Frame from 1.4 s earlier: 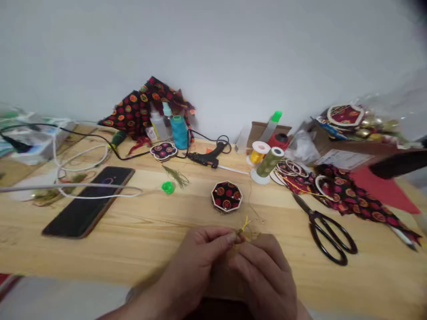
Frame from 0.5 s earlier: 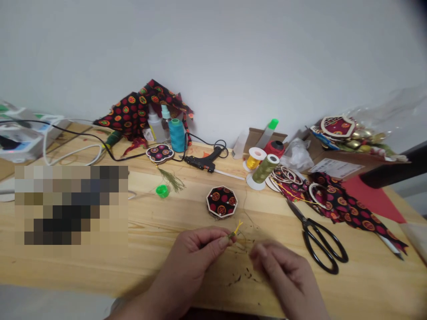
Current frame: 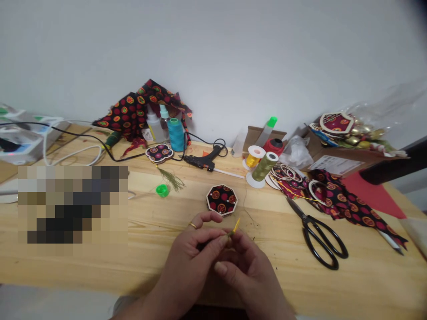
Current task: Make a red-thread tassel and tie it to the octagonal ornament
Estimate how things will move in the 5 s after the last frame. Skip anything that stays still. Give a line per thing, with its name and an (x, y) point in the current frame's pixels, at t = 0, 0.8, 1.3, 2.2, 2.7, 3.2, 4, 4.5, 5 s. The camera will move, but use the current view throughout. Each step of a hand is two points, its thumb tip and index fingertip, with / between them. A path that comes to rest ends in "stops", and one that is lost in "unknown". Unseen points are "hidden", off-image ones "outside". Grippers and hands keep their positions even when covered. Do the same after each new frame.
green thread tassel with yellow cord: (230, 236) (230, 235) (231, 235) (234, 241) (234, 245) (233, 245) (224, 224) (236, 239) (239, 242)
left hand: (224, 236)/(235, 245) (224, 235)/(233, 244) (226, 237)/(234, 245) (228, 242)/(240, 246) (228, 249)/(234, 266) (225, 252)/(228, 270) (225, 224)/(229, 240) (233, 238)/(238, 266) (240, 244)/(242, 263)
right hand: (213, 266)/(220, 239) (226, 267)/(227, 295) unknown

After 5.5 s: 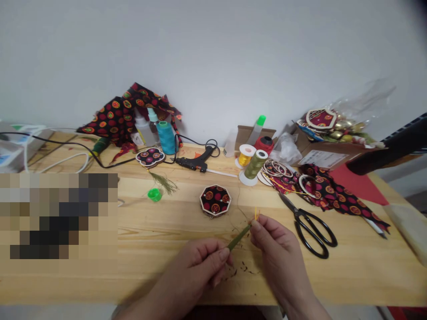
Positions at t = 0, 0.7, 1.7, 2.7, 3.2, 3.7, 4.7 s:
green thread tassel with yellow cord: (240, 237) (265, 219) (223, 251) (216, 246) (216, 244) (218, 247) (220, 247)
black scissors: (304, 221) (304, 221) (304, 221) (304, 221) (304, 221) (305, 221) (263, 269)
left hand: (233, 245)/(223, 276) (224, 240)/(218, 261) (230, 242)/(234, 262) (224, 235)/(226, 252) (225, 234)/(218, 255) (228, 238)/(223, 256) (228, 237)/(219, 258)
right hand: (249, 221)/(248, 228) (281, 209)/(279, 214) (235, 273)/(226, 276) (220, 275)/(213, 282) (283, 243)/(279, 231) (320, 236)/(312, 221) (263, 287)/(252, 261)

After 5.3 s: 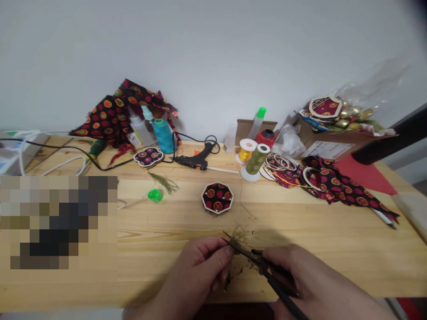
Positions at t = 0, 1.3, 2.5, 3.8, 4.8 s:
green thread tassel with yellow cord: (228, 265) (215, 267) (215, 260) (217, 262) (216, 234)
black scissors: (267, 269) (264, 270) (303, 220) (310, 221) (313, 219)
left hand: (241, 244)/(232, 269) (231, 246)/(226, 269) (228, 235)/(227, 249) (228, 237)/(230, 250) (208, 217)/(218, 221)
right hand: (283, 312)/(251, 285) (268, 295)/(258, 312) (311, 225)/(305, 222) (279, 196)/(280, 207) (318, 223)/(313, 214)

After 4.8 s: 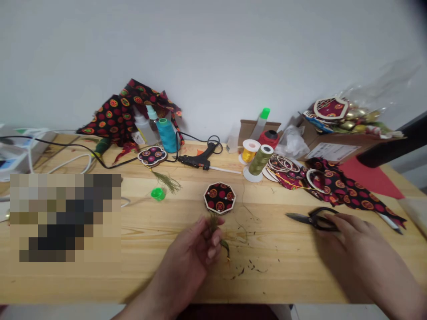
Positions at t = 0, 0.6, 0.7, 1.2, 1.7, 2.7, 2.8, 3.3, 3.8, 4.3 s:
green thread tassel with yellow cord: (218, 234) (225, 239) (234, 243) (233, 246) (232, 249) (226, 242) (225, 243) (230, 243) stops
left hand: (210, 217)/(220, 221) (208, 220)/(216, 213) (215, 231)/(219, 215) (242, 259)/(258, 258) (234, 244)/(239, 254) (230, 241)/(235, 246) (227, 236)/(237, 246) (233, 244)/(237, 254) (231, 244)/(239, 247) (231, 243)/(237, 238)
right hand: (321, 225)/(316, 216) (248, 245)/(238, 251) (254, 246)/(243, 252) (253, 260)/(239, 268) (257, 229)/(249, 233) (234, 234)/(229, 242) (235, 232)/(231, 241) (238, 235)/(237, 250) (236, 233)/(236, 248) (237, 230)/(238, 247)

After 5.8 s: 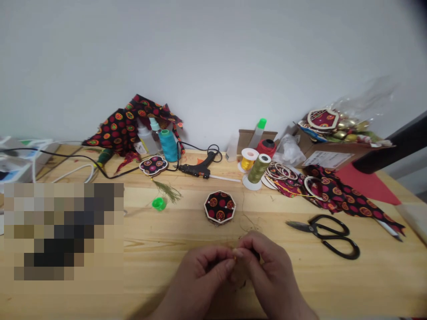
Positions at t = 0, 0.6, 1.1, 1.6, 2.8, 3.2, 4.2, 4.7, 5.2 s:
green thread tassel with yellow cord: (234, 256) (185, 213) (191, 194) (184, 219) stops
thin strand of green thread: hidden (247, 223) (247, 223) (248, 217) (240, 252) (241, 246) (253, 196) (249, 215) (245, 233)
left hand: (239, 259)/(245, 268) (188, 215)/(192, 218) (185, 208)/(191, 198) (194, 209)/(202, 205) (240, 243)/(246, 255) (235, 244)/(238, 257) unknown
right hand: (240, 247)/(241, 263) (246, 237)/(240, 243) (235, 241)/(229, 246) (258, 226)/(251, 225) (246, 262)/(240, 271) (257, 245)/(245, 226) (299, 113)/(293, 113) (304, 256)/(273, 249) (223, 297)/(214, 266)

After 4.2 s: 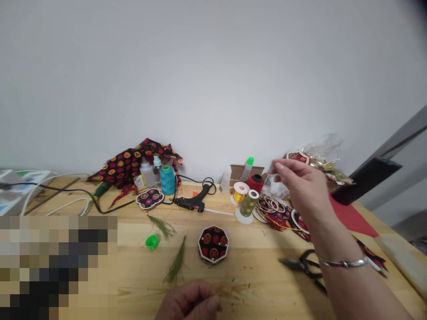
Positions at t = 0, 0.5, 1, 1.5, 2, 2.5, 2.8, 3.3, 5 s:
thin strand of green thread: (246, 233) (243, 252) (240, 273) (236, 296) (234, 277) (239, 287) (240, 285) (233, 282) hidden
right hand: (276, 164)/(273, 162) (291, 295)/(264, 288) outside/(209, 317) (247, 287)/(248, 306) (261, 266)/(259, 278) (247, 278)/(245, 294) (247, 272)/(245, 284) (239, 274)/(235, 290) (247, 201)/(249, 195)

